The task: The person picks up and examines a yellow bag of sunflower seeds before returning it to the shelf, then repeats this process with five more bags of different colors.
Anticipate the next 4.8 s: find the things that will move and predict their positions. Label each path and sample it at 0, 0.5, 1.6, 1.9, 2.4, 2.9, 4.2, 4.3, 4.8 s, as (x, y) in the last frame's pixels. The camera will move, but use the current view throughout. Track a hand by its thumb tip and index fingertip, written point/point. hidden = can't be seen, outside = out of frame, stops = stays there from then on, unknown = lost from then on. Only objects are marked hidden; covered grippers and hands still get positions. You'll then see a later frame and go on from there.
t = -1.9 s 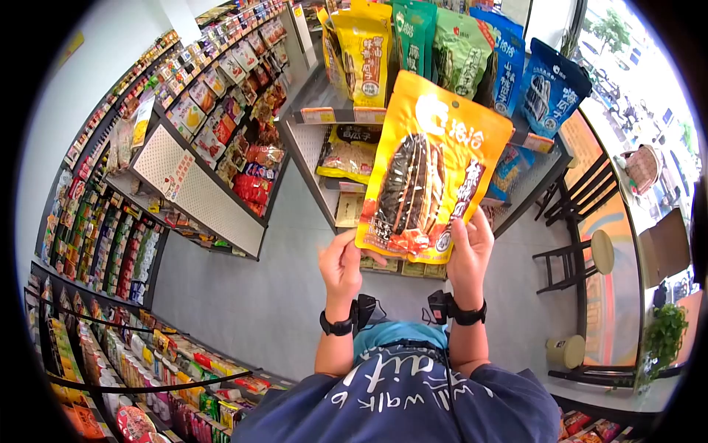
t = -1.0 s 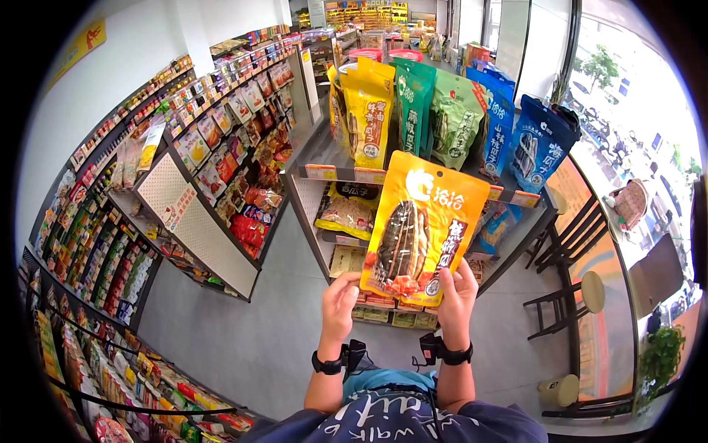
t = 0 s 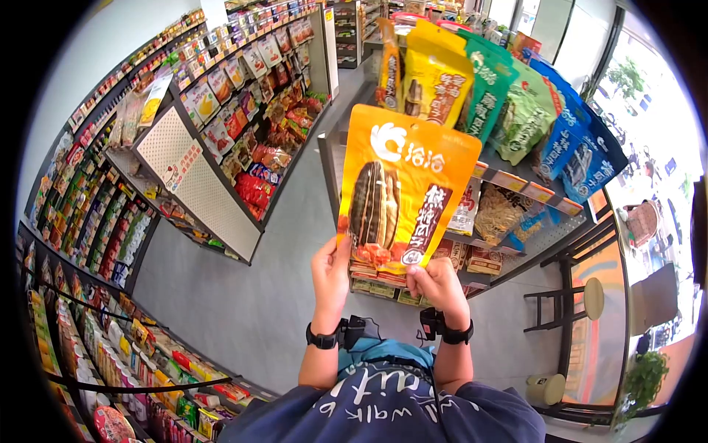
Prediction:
orange sunflower seed bag: (404, 190) (347, 148) (345, 64) (352, 67) (359, 65) (358, 76) stops
yellow sunflower seed bag: (434, 83) (434, 83) (434, 83) (434, 83) (434, 83) (434, 83) (378, 183) (383, 193) (386, 172)
left hand: (346, 238)/(358, 242) (294, 191)/(307, 198) (288, 185)/(301, 184) (278, 183)/(291, 182) (296, 183)/(309, 184) (289, 179)/(301, 179) (335, 235)/(366, 195) (351, 232)/(371, 199) (351, 206)/(361, 189)
right hand: (408, 268)/(413, 287) (407, 190)/(417, 156) (377, 55)/(393, 68) (381, 69)/(397, 77) (384, 71)/(406, 83) (455, 92)/(478, 91) (412, 199)/(413, 208) (413, 206)/(413, 206) (382, 229)/(384, 226)

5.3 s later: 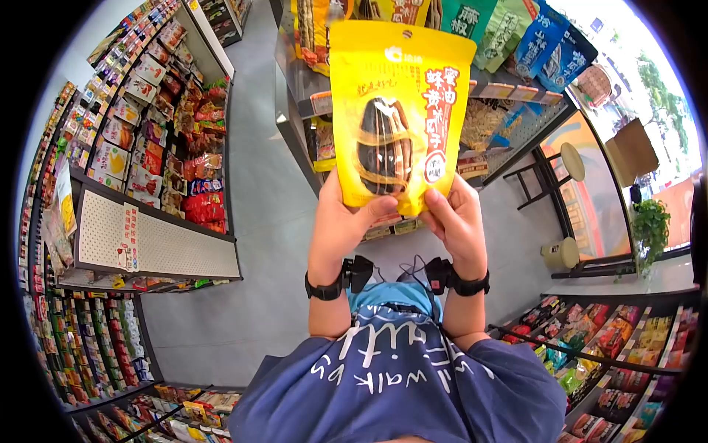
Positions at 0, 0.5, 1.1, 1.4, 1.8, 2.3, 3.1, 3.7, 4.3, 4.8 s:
yellow sunflower seed bag: (397, 117) (406, 124) (394, 119) (397, 121) (384, 130) (378, 119) (381, 133) (363, 166) (390, 177) (389, 171)
left hand: (397, 198)/(375, 160) (401, 200)/(379, 168) (406, 222)/(367, 163) (409, 233)/(352, 157) (401, 233)/(345, 169) (397, 220)/(343, 174) (393, 210)/(332, 162) (370, 241)/(360, 235) (378, 242)/(360, 247) (399, 258)/(359, 247)
right hand: (430, 185)/(420, 176) (406, 217)/(423, 163) (403, 217)/(424, 161) (403, 219)/(414, 175) (412, 217)/(405, 196) (409, 211)/(403, 190) (425, 210)/(414, 194) (415, 231)/(400, 222) (424, 239)/(411, 226) (423, 240)/(413, 230)

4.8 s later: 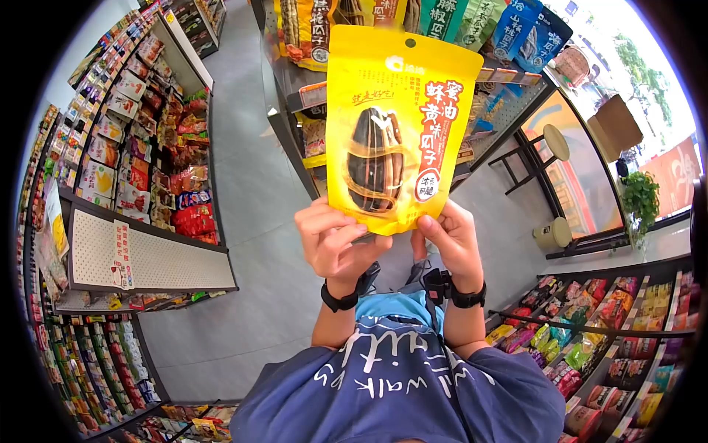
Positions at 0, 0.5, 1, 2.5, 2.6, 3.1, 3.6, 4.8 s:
yellow sunflower seed bag: (396, 128) (423, 115) (416, 119) (455, 99) (456, 95) (471, 77) (472, 78) (459, 88)
left hand: (402, 233)/(362, 225) (425, 211)/(381, 200) (411, 189)/(370, 172) (453, 161)/(428, 111) (458, 157)/(432, 109) (469, 139)/(443, 94) (462, 138)/(440, 94) (438, 159)/(426, 114)
right hand: (424, 215)/(412, 208) (437, 201)/(426, 198) (447, 192)/(433, 192) (492, 151)/(481, 156) (495, 148)/(483, 155) (511, 127)/(496, 131) (507, 130)/(493, 132) (484, 152)/(501, 122)

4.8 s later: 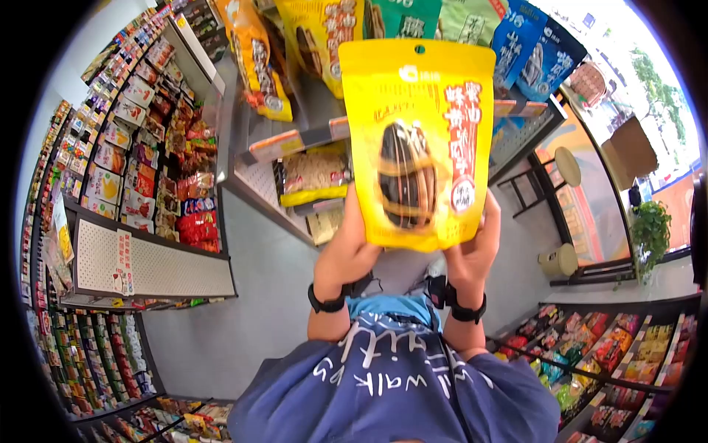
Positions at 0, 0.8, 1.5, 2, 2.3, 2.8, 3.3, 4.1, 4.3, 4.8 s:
yellow sunflower seed bag: (419, 144) (402, 148) (468, 154) (448, 34) (352, 26) (336, 41) (328, 43) (331, 45) (332, 45) (329, 54)
left hand: (386, 233)/(376, 179) (375, 234)/(362, 188) (400, 218)/(407, 184) (283, 232)/(281, 205) (262, 249)/(263, 225) (248, 257)/(248, 233) (263, 247)/(264, 226) (285, 237)/(290, 219) (282, 236)/(289, 220) (276, 233)/(282, 216)
right hand: (442, 225)/(472, 185) (456, 230)/(471, 192) (493, 196)/(481, 165) (472, 87)/(465, 84) (357, 49)/(377, 52) (326, 48)/(345, 55) (323, 53)/(343, 62) (342, 98)/(358, 102) (349, 110)/(361, 111) (361, 115)/(364, 109)

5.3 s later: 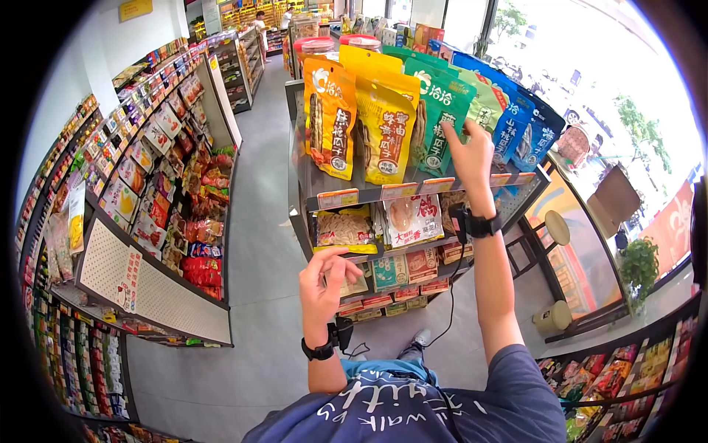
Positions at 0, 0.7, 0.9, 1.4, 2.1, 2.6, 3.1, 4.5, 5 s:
teal sunflower seed bag: (439, 120) (439, 227) (415, 263) (400, 259) (408, 239) (403, 231) (363, 229) (465, 177) (489, 189)
left hand: (341, 261)/(346, 250) (368, 267)/(361, 240) (392, 297)/(396, 285) (368, 279)/(376, 274) (402, 303)/(371, 250) (403, 304)/(365, 244) (381, 301)/(336, 256) (435, 257)/(394, 209) (458, 258)/(430, 216)
right hand: (446, 125)/(458, 121) (480, 235)/(472, 226) (454, 255)/(446, 247) (413, 320)/(421, 269) (417, 299)/(429, 253) (407, 303)/(424, 244) (386, 299)/(391, 257) (472, 248)/(477, 203) (490, 256)/(494, 213)

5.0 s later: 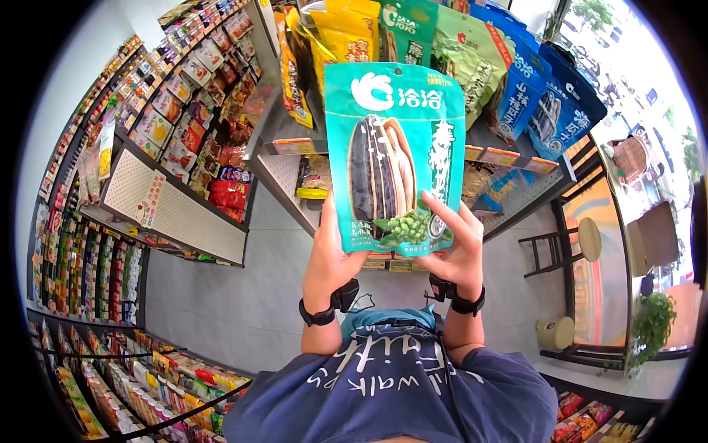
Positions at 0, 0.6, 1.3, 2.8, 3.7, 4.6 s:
teal sunflower seed bag: (396, 158) (442, 189) (450, 194) (466, 217) (459, 223) (464, 224)
left hand: (375, 236)/(344, 180) (427, 268)/(387, 205) (418, 271)/(392, 216) (419, 295)/(419, 299) (418, 297)/(418, 292) (405, 295)/(403, 285)
right hand: (416, 246)/(425, 194) (464, 261)/(476, 222) (469, 268)/(482, 230) (488, 288)/(492, 280) (491, 295)/(495, 290) (495, 295)/(499, 292)

